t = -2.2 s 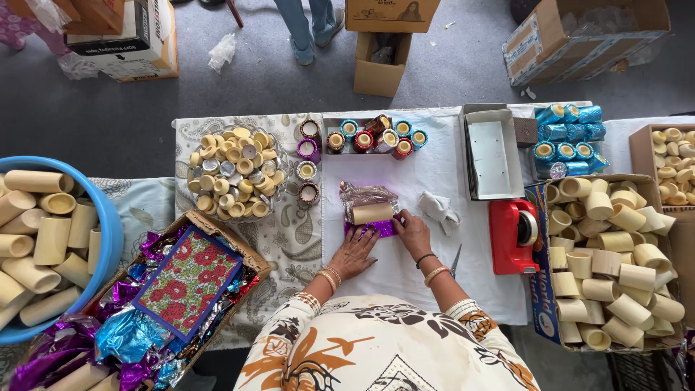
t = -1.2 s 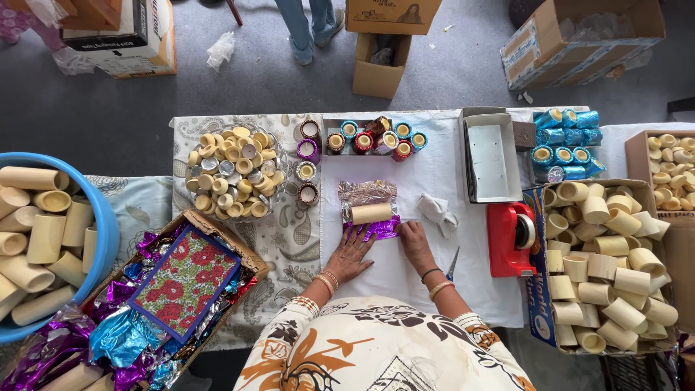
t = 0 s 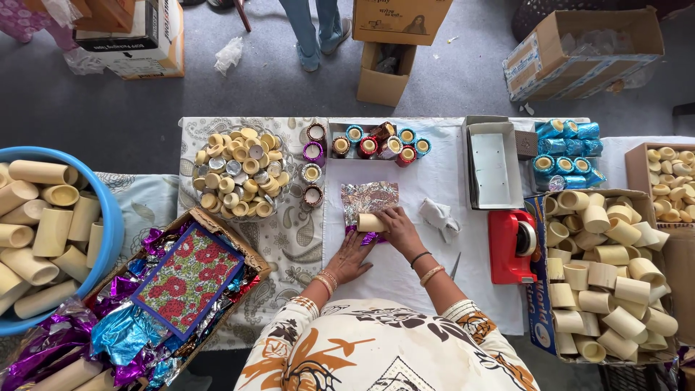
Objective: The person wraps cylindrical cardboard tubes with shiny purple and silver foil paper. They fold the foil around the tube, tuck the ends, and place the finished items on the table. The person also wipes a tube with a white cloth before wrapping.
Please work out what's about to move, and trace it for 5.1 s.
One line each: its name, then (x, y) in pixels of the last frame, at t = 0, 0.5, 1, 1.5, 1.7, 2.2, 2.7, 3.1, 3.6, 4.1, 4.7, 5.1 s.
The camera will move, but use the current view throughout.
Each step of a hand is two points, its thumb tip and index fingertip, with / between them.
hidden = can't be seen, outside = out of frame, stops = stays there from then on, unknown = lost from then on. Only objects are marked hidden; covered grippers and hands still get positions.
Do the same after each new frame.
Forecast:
cream cardboard tube: (371, 222) (372, 223) (371, 224) (371, 224) (371, 223) (370, 219) (370, 214) (368, 210) (373, 209) stops
left hand: (372, 264)/(375, 238) (361, 260)/(362, 240) (362, 260)/(361, 241) (359, 217)/(349, 194) (357, 212)/(357, 195) (363, 241)/(363, 238) (364, 222)/(361, 217) (356, 214)/(351, 211) (365, 220)/(370, 215) (363, 217)/(368, 210) stops
right hand: (382, 233)/(373, 210) (381, 233)/(373, 212) (382, 234)/(372, 212) (381, 235)/(373, 209) (383, 233)/(375, 211) (383, 229)/(376, 214) (381, 223)/(376, 209) (381, 214)/(376, 205) (381, 212)/(375, 202) (389, 214)/(390, 208) (391, 219)/(392, 210) (388, 212)/(395, 210)

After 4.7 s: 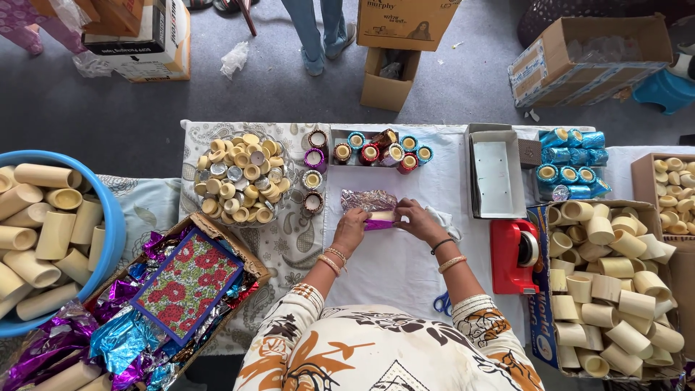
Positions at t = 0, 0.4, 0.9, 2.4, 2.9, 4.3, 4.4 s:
left hand: (363, 221)/(370, 216) (363, 221)/(370, 215) (364, 222)/(369, 214) (347, 222)/(350, 215) (370, 238)/(376, 218) (363, 230)/(375, 210) (363, 230)/(375, 210)
right hand: (393, 226)/(395, 217) (391, 219)/(398, 217) (393, 218)/(400, 217) (384, 219)/(375, 215) (384, 214)/(380, 200) (535, 271)/(533, 274) (532, 275)/(536, 275)

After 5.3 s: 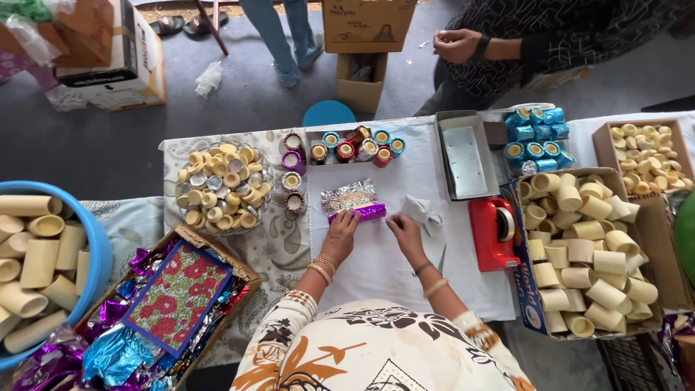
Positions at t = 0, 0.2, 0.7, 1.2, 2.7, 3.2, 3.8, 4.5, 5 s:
purple and silver foil sheet: (352, 201) (349, 202) (348, 201) (348, 202) (348, 207) (354, 213) (355, 215) stops
piece of clear tape: (386, 218) (367, 209) (365, 208) hidden hidden hidden hidden hidden hidden
left hand: (348, 231)/(358, 211) (348, 231)/(357, 212) (348, 232)/(357, 213) (348, 234)/(357, 214) (353, 228)/(354, 219) (350, 225)/(352, 215) (348, 222)/(342, 196) (347, 231)/(351, 229) (344, 234)/(347, 230)
right hand: (387, 221)/(388, 222) (365, 208)/(367, 208) (362, 207)/(365, 205) (368, 205)/(368, 200) (355, 197)/(348, 180) (360, 209)/(358, 205) (365, 218)/(360, 214) (377, 224)/(366, 218) (377, 228)/(367, 223)

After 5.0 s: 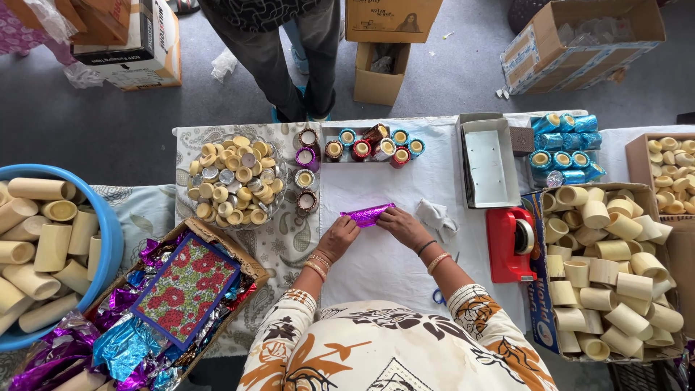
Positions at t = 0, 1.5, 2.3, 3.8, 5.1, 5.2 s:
left hand: (351, 231)/(355, 227) (358, 228)/(351, 216) (355, 212)/(360, 206) (359, 213)/(365, 201) (343, 217)/(348, 208) (344, 220)/(348, 209)
right hand: (386, 227)/(376, 221) (374, 223)/(369, 204) (375, 204)/(370, 199) stops

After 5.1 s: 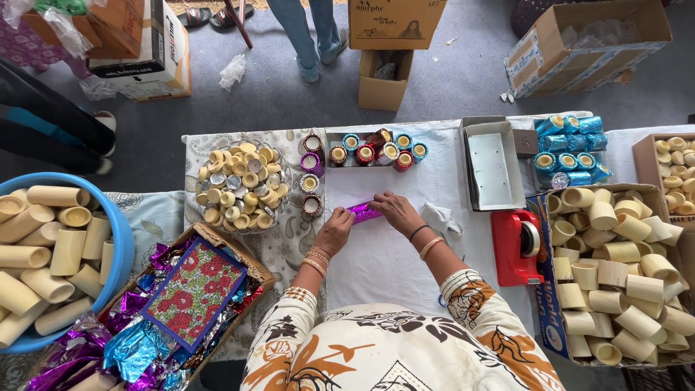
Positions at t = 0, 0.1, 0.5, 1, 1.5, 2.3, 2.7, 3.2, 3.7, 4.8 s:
piece of clear tape: hidden hidden hidden hidden hidden (524, 257) (529, 275) (526, 287) (393, 216) hidden
left hand: (347, 223)/(352, 214) (348, 226)/(352, 214) (358, 218)/(364, 202) (356, 221)/(363, 207) (355, 219)/(363, 206) (348, 216)/(358, 204) (353, 219)/(360, 207) stops
right hand: (382, 208)/(370, 205) (381, 208)/(372, 205) (382, 209)/(373, 205) (381, 210)/(383, 205) (480, 240)/(482, 236) (526, 264)/(531, 265) (533, 276)/(539, 275) (521, 286)/(524, 289) (392, 219)/(393, 219) (381, 211)/(392, 199)

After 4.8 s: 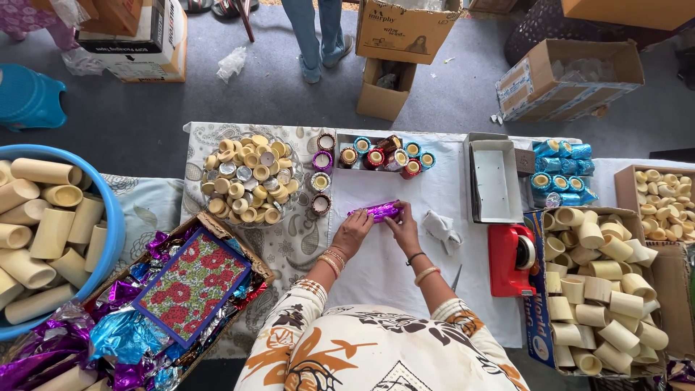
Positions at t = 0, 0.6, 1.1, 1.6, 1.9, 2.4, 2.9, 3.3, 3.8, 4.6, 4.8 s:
piece of clear tape: hidden hidden hidden hidden hidden hidden hidden hidden (524, 273) (521, 290) (519, 291)
left hand: (363, 225)/(370, 213) (360, 224)/(368, 212) (362, 228)/(365, 209) (354, 226)/(356, 215) (347, 222)/(345, 213) (349, 224)/(353, 213) stops
right hand: (385, 216)/(396, 205) (379, 222)/(384, 199) (400, 222)/(404, 208) (378, 223)/(365, 209) (377, 225)/(360, 212) (376, 224)/(361, 212) (376, 224)/(366, 213) (503, 253)/(504, 249) (525, 278)/(528, 279) (522, 289)/(526, 292) (521, 289)/(519, 291)

